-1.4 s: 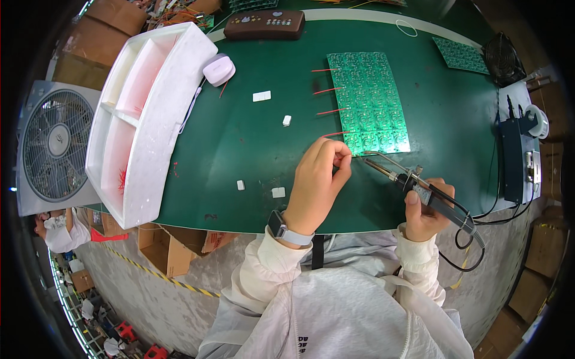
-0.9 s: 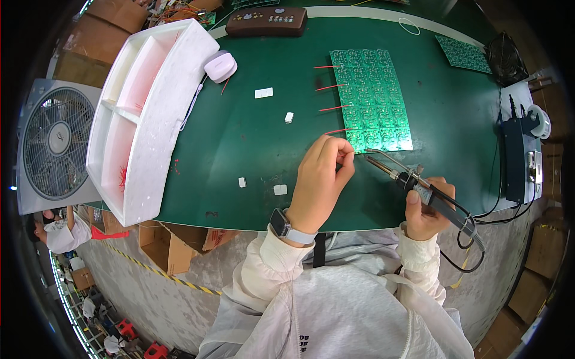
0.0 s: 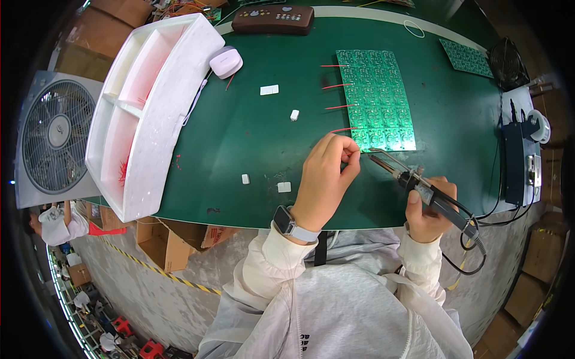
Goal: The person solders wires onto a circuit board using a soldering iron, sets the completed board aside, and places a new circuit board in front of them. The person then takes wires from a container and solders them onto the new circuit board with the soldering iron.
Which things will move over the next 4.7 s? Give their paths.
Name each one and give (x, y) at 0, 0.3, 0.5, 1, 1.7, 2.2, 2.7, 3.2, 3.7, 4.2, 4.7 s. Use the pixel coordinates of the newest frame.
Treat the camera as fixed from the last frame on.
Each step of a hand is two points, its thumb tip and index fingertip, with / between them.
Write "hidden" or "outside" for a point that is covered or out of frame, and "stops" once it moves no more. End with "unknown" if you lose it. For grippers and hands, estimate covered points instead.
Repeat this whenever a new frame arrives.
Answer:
soldering iron with solder feed tube: (417, 184) (443, 186) (444, 180) (461, 107) (422, 80) (413, 62) (428, 95) (412, 108) (409, 109) (409, 108) (408, 103)
green circuit board panel with red leads: (376, 98) (376, 98) (374, 96) (365, 128) stops
short red wire: (363, 153) (355, 163) (347, 172) (330, 193) stops
thin black wire: hidden hidden hidden hidden (123, 126) (161, 114) (232, 100) (342, 98) stops
left hand: (355, 156)/(353, 152) (357, 154)/(354, 150) (358, 157)/(355, 151) (297, 176)/(280, 159) (123, 124)/(122, 124) (199, 90)/(199, 84) (331, 96)/(328, 94) (328, 104)/(327, 98) stops
right hand: (407, 192)/(425, 183) (442, 194)/(450, 188) (441, 186)/(451, 182) (456, 112)/(463, 105) (413, 80)/(421, 73) (409, 65)/(412, 58) (424, 95)/(431, 90) (407, 112)/(422, 106) (405, 114)/(418, 105) (403, 113)/(417, 105) (405, 107)/(416, 101)

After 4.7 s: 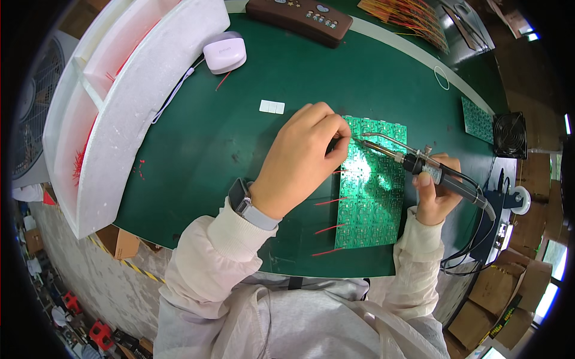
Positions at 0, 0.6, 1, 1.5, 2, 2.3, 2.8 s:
soldering iron with solder feed tube: (421, 167) (423, 162) (424, 157) (425, 158) (478, 148) (486, 180) (472, 175)
thin black wire: (352, 137) (353, 138) (355, 137) (356, 137) (336, 141) (318, 146) (262, 161)
left hand: (336, 141)/(338, 136) (336, 141)/(339, 136) (337, 140)/(339, 136) (338, 142)/(341, 138) (339, 141)/(340, 138) (344, 136)/(342, 136) (200, 105)/(188, 87)
right hand: (420, 172)/(427, 164) (423, 173)/(430, 158) (425, 171)/(430, 156) (426, 169)/(433, 155) (490, 168)/(482, 151) (498, 214)/(485, 176) (488, 198)/(479, 169)

